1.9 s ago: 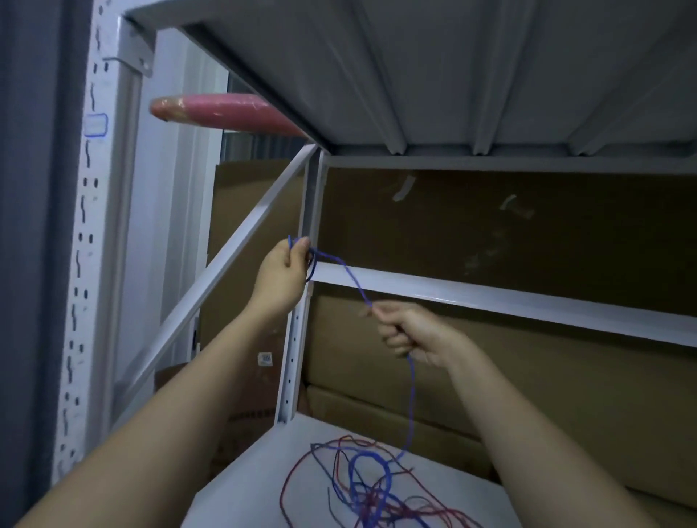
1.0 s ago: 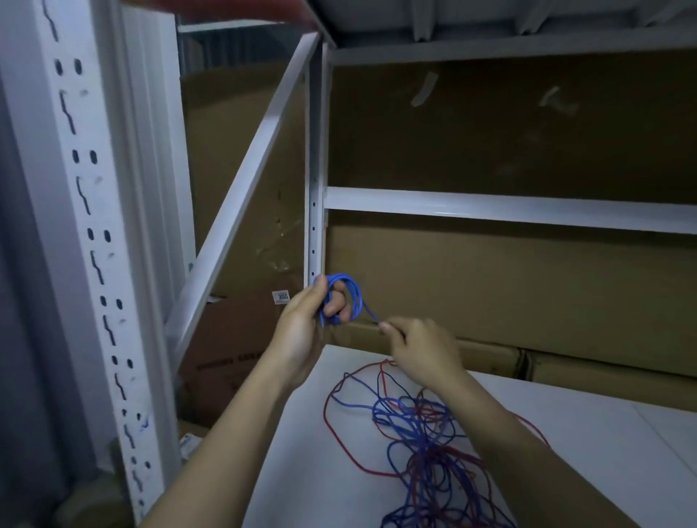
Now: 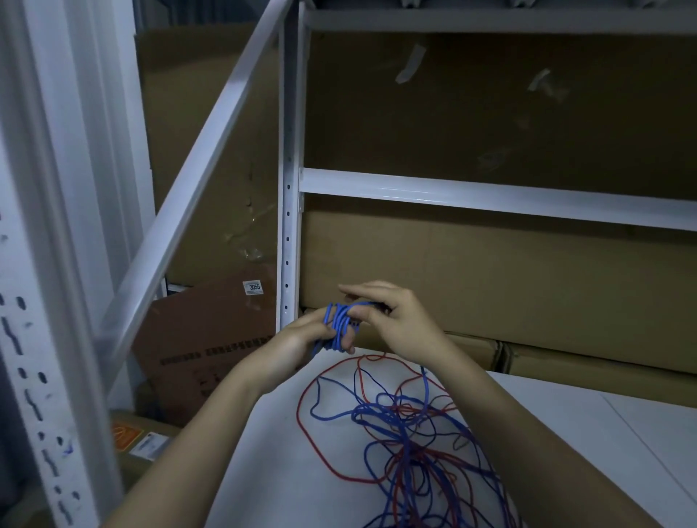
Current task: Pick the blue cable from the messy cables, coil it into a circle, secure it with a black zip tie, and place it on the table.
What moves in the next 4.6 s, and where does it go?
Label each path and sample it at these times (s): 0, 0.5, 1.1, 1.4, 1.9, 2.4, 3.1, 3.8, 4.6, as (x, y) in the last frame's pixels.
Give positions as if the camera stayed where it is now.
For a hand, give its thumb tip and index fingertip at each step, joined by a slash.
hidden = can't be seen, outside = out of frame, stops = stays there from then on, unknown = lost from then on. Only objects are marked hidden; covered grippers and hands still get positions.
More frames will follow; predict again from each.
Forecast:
blue cable: (340, 324) (347, 320) (351, 318) (355, 312) (331, 300) (324, 305) (324, 330) (331, 306) (341, 244)
left hand: (337, 332)/(361, 328) (343, 326)/(351, 331) (348, 299)/(379, 311) (346, 292)/(362, 315) (311, 280)/(323, 302) (304, 279)/(323, 302) (340, 331)/(327, 343) (354, 309)/(338, 325) (361, 241)/(348, 264)
right hand: (353, 307)/(337, 287) (343, 300)/(341, 302) (356, 288)/(346, 300) (356, 284)/(339, 295) (386, 322)/(375, 331) (354, 329)/(343, 339) (359, 395)/(356, 362) (386, 369)/(379, 354) (390, 339)/(380, 340)

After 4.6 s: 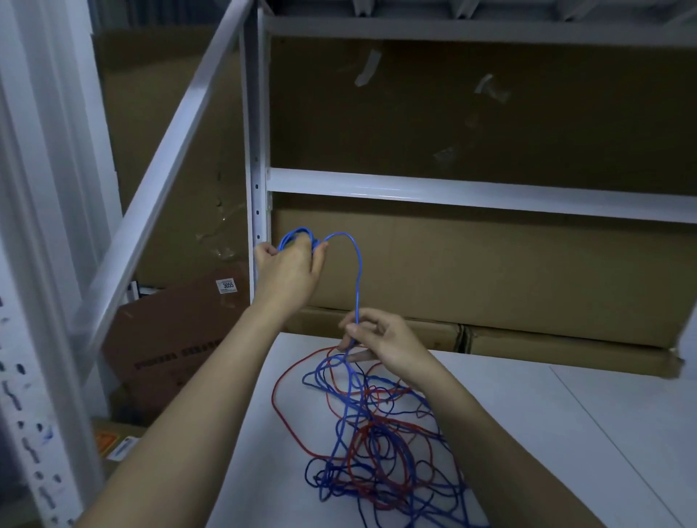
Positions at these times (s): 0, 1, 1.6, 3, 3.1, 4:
blue cable: (302, 238) (315, 258) (332, 267) (293, 290) (289, 288) (317, 318)
left hand: (320, 235)/(310, 257) (316, 244)/(314, 275) (330, 249)/(336, 279) (278, 271)/(287, 286) (273, 269)/(287, 280) (328, 308)/(324, 338)
right hand: (350, 322)/(341, 324) (378, 276)/(372, 271) (393, 233)/(395, 234) (338, 311)/(333, 316) (333, 326)/(335, 334) (314, 339)/(345, 323)

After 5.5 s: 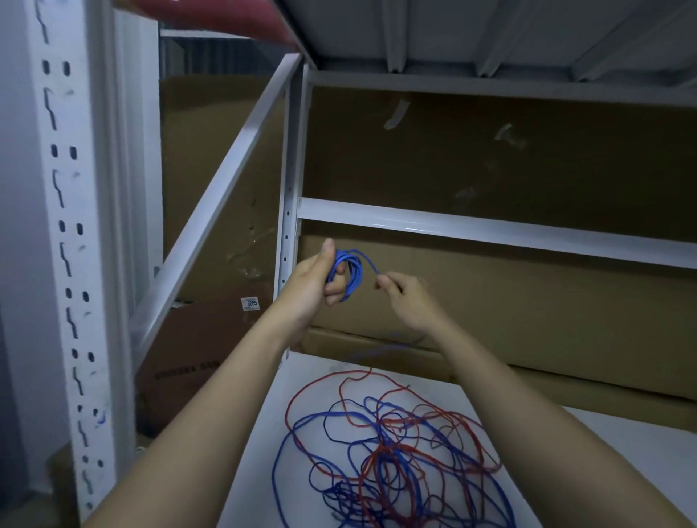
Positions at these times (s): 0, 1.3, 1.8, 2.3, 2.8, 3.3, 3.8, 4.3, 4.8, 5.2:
blue cable: (347, 273) (342, 357) (337, 342) (315, 334) (352, 366) (359, 367) (343, 355) (303, 335) (317, 348) (345, 390)
left hand: (332, 237)/(341, 272) (370, 394)/(338, 372) (369, 353)/(337, 356) (342, 339)/(317, 350) (353, 340)/(342, 367) (354, 330)/(353, 361) (333, 322)/(344, 354) (300, 313)/(314, 337) (330, 339)/(329, 369) (340, 355)/(342, 409)
right hand: (380, 274)/(371, 289) (352, 385)/(361, 368) (398, 393)/(379, 360) (386, 351)/(375, 338) (382, 321)/(379, 317) (377, 334)/(364, 317) (355, 337)/(341, 339) (326, 391)/(319, 379) (346, 379)/(332, 376) (357, 360)/(354, 352)

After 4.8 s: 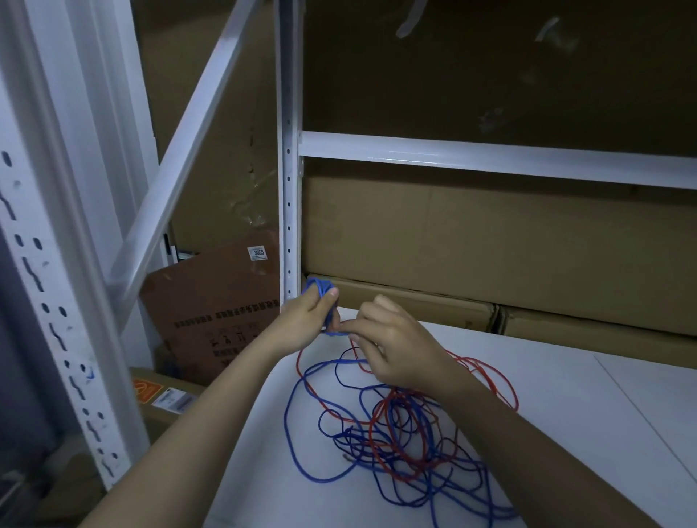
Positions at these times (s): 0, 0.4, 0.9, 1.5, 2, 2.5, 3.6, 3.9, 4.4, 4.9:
blue cable: (322, 296) (354, 339) (358, 330) (346, 338) (375, 321) (546, 409) outside outside outside outside
left hand: (336, 287)/(337, 318) (348, 303)/(350, 359) (352, 300)/(362, 328) (346, 315)/(345, 333) (373, 303)/(372, 321) (546, 382)/(526, 381) outside outside outside outside
right hand: (353, 328)/(339, 325) (367, 308)/(363, 300) (362, 321)/(354, 310) (355, 308)/(340, 322) (388, 308)/(376, 317) (558, 390)/(533, 376) outside outside outside outside

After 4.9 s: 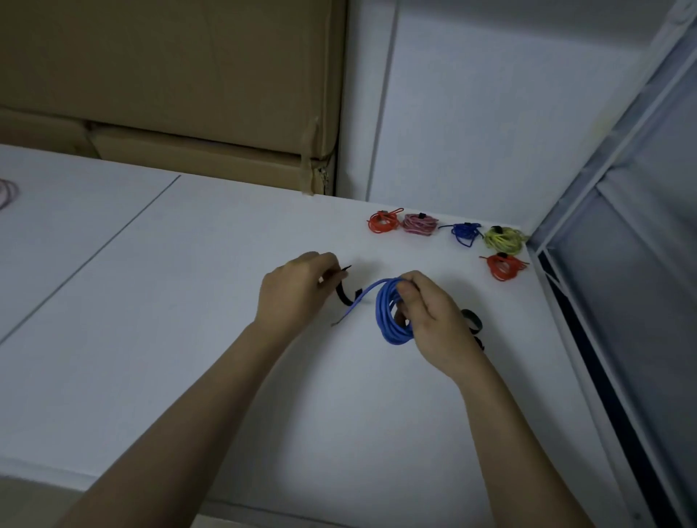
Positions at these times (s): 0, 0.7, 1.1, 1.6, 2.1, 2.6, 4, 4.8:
blue cable: (395, 310) (355, 318) (356, 311) (347, 296) (344, 297) (352, 297) (356, 306) (343, 310)
black strap tie: (345, 293) (338, 272) (356, 278) (357, 266) (356, 263) (358, 268) (373, 272) (351, 285)
left hand: (339, 267)/(330, 273) (337, 268)/(333, 280) (350, 294)/(355, 281) (342, 280)/(352, 263) (339, 276)/(350, 264) (340, 277)/(357, 265) (353, 283)/(360, 282) (342, 279)/(351, 283)
right hand: (400, 281)/(390, 298) (353, 291)/(350, 305) (362, 284)/(359, 298) (362, 276)/(354, 278) (350, 292)/(339, 289) (350, 287)/(351, 283) (375, 263)/(370, 274) (354, 286)/(350, 283)

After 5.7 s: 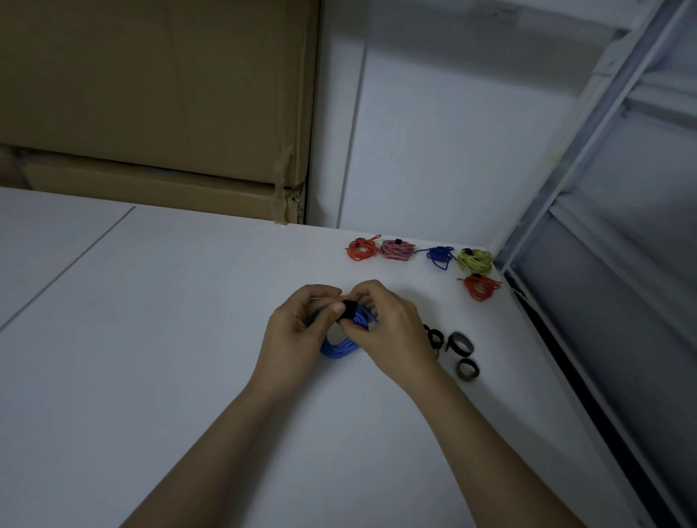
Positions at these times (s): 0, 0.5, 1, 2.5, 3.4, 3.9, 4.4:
blue cable: (344, 331) (352, 322) (433, 269) (453, 280) (457, 288) hidden hidden
black strap tie: (348, 309) (357, 302) (440, 245) (451, 268) (459, 276) hidden hidden
left hand: (338, 305)/(343, 295) (348, 298)/(353, 285) (423, 250)/(430, 238) (456, 289)/(436, 274) (210, 235)/(191, 198) outside outside
right hand: (339, 318)/(347, 300) (344, 311)/(363, 285) (423, 260)/(425, 242) (494, 295)/(486, 279) (301, 245)/(295, 217) outside outside

